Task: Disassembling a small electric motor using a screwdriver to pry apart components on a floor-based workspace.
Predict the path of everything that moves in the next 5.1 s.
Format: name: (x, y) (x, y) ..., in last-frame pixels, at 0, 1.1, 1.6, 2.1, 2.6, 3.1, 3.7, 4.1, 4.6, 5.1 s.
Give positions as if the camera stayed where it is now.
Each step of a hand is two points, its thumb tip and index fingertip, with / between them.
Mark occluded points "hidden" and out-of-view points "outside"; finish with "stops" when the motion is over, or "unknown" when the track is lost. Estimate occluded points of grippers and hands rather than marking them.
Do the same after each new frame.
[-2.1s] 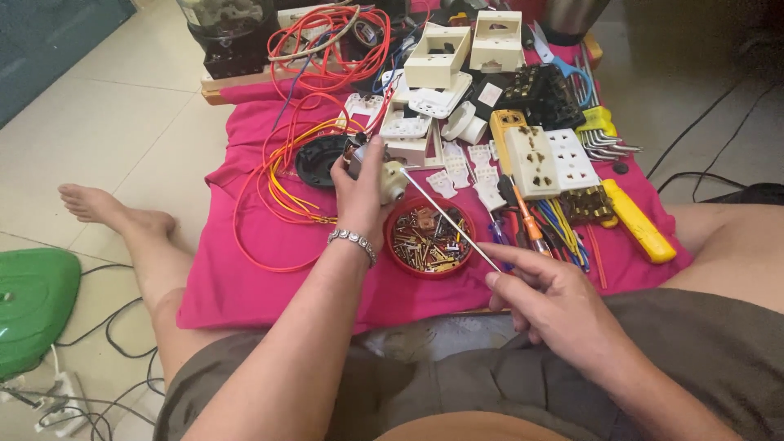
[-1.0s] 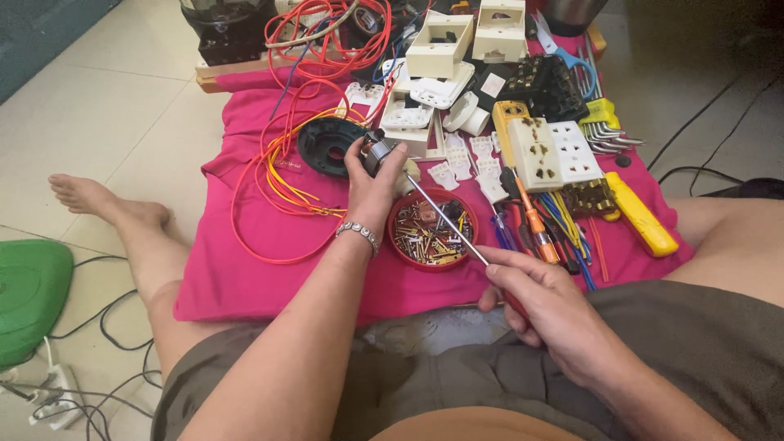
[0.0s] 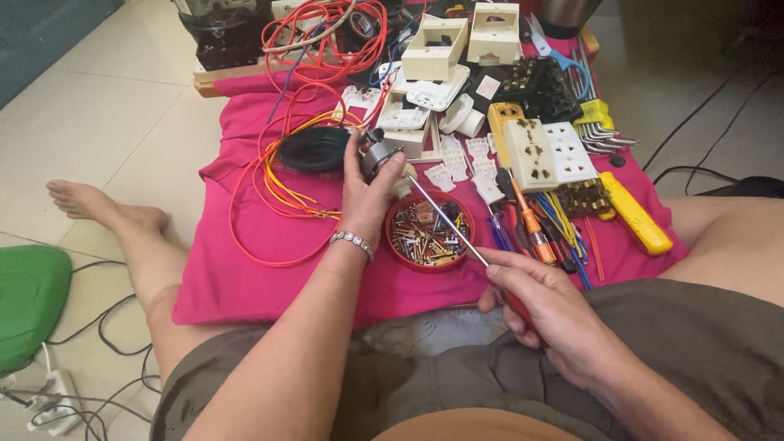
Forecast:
small electric motor with cream plastic gear housing: (385, 160) (380, 170) (379, 171) (380, 167) (382, 170) (378, 169) (371, 172) (369, 172) (361, 179) (355, 181)
long screwdriver with red handle: (477, 255) (471, 256) (470, 256) (475, 260) (480, 258) (484, 262) (482, 256) (479, 252) (490, 224) (472, 190)
left hand: (400, 160)/(358, 131) (389, 157)/(355, 143) (388, 155)/(355, 145) (396, 158)/(356, 142) (403, 164)/(356, 144) (401, 165)/(354, 144) (395, 170)/(348, 147) (390, 167)/(344, 149) (379, 158)/(333, 155) (388, 176)/(328, 151)
right hand: (498, 271)/(473, 255) (492, 273)/(470, 258) (492, 273)/(467, 257) (491, 272)/(466, 254) (486, 286)/(472, 253) (490, 293)/(472, 264) (511, 276)/(486, 255) (510, 271)/(487, 262) (476, 241)/(487, 244) (465, 225)/(473, 214)

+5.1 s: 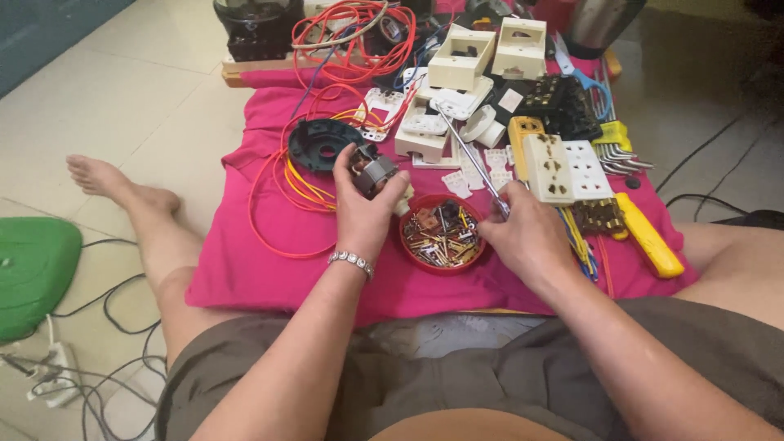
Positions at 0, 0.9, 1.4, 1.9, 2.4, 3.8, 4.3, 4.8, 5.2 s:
small electric motor with cream plastic gear housing: (379, 179) (369, 188) (367, 188) (369, 188) (374, 186) (373, 184) (378, 196) stops
long screwdriver with red handle: (494, 194) (495, 248) (492, 251) (496, 254) (504, 253) (507, 251) (511, 259) stops
left hand: (413, 175)/(354, 147) (388, 173)/(335, 164) (387, 174)/(337, 164) (380, 183)/(335, 161) (389, 181)/(339, 156) (395, 172)/(341, 164) (404, 184)/(350, 169) (407, 192)/(348, 160) (411, 202)/(352, 164)
right hand: (484, 228)/(493, 218) (525, 263)/(507, 259) (519, 263)/(502, 259) (512, 290)/(501, 258) (520, 294)/(511, 255) (526, 275)/(506, 256) (528, 287)/(506, 263) (537, 288)/(506, 253) (536, 289)/(505, 248)

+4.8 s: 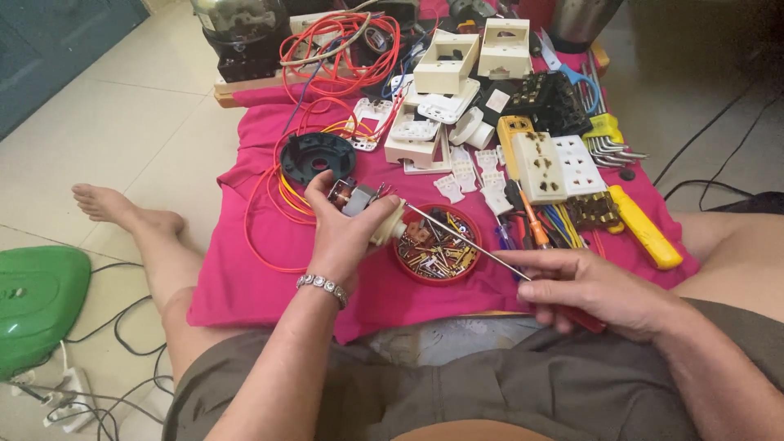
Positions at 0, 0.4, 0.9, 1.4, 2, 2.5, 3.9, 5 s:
long screwdriver with red handle: (505, 265) (504, 265) (506, 264) (506, 265) (511, 267) (510, 265) (511, 260) (416, 198)
right hand: (525, 291)/(495, 257) (525, 292)/(493, 252) (539, 271)/(509, 266) (534, 281)/(501, 260) (536, 287)/(508, 267) (536, 294)/(505, 260) (533, 278)/(512, 268) (404, 210)/(412, 222)

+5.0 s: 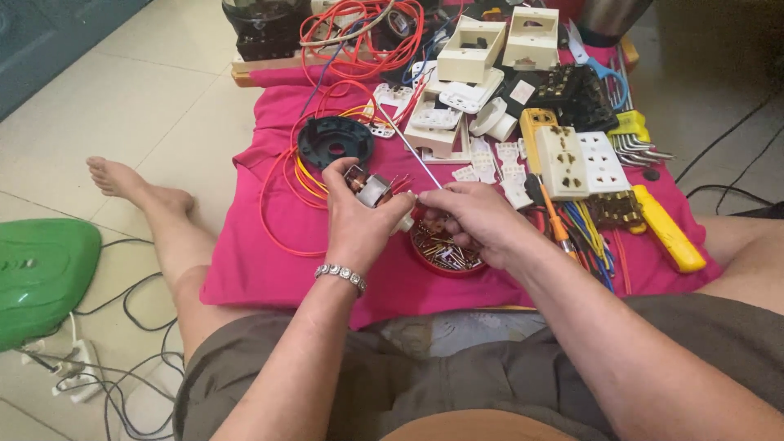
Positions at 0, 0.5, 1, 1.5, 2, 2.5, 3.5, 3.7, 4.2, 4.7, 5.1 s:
small electric motor with cream plastic gear housing: (377, 196) (370, 197) (375, 193) (385, 190) (396, 191) (365, 192) (374, 195) (375, 196) (374, 201) stops
long screwdriver with red handle: (435, 184) (442, 193) (452, 186) (422, 181) (431, 167) (493, 229) (503, 251) (501, 253) (495, 249) (499, 262) (502, 270)
left hand: (408, 196)/(355, 160) (407, 194)/(346, 166) (373, 151)/(344, 168) (386, 156)/(350, 155) (406, 162)/(365, 166) (371, 164)/(338, 176) (386, 185)/(348, 166) (388, 189)/(349, 166) (400, 188)/(346, 172) (405, 195)/(349, 172) (411, 200)/(353, 170)
right hand: (423, 196)/(430, 209) (428, 224)/(433, 225) (438, 206)/(435, 213) (418, 185)/(413, 188) (419, 212)/(431, 163) (508, 257)/(496, 227) (536, 259)/(500, 252) (530, 269)/(494, 251) (517, 289)/(504, 249) (508, 309)/(500, 283) (510, 291)/(505, 283)

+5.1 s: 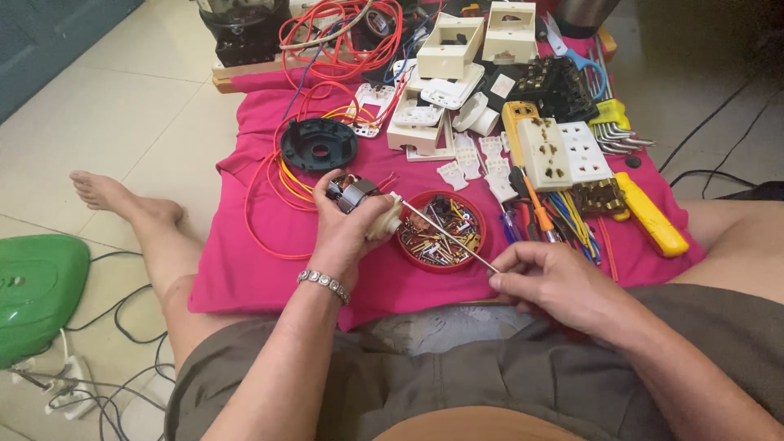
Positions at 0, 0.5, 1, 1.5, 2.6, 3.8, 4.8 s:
long screwdriver with red handle: (490, 266) (489, 255) (488, 252) (489, 250) (514, 255) (488, 257) (485, 246)
left hand: (396, 199)/(338, 172) (393, 199)/(335, 172) (396, 200)/(339, 174) (397, 201)/(339, 176) (376, 189)/(330, 180) (339, 161)/(354, 177) (370, 169)/(345, 178)
right hand: (499, 286)/(493, 278) (489, 261)/(480, 256) (486, 248)/(480, 262) (486, 250)/(475, 250) (482, 232)/(475, 227) (501, 285)/(485, 264) (497, 259)/(484, 249)

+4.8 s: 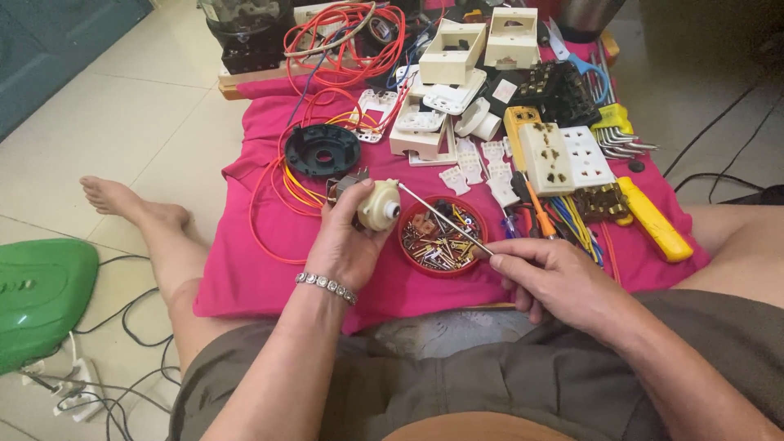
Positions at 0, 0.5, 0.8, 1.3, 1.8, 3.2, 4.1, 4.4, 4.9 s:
long screwdriver with red handle: (486, 251) (492, 273) (490, 272) (488, 269) (489, 268) (483, 259) (492, 254) (494, 258) (498, 259)
right hand: (498, 265)/(486, 254) (504, 269)/(464, 276) (495, 271)/(461, 276) (491, 272)/(471, 260) (496, 264)/(481, 288) (497, 282)/(472, 255) (512, 277)/(495, 259) (512, 286)/(496, 262) (511, 293)/(498, 268)

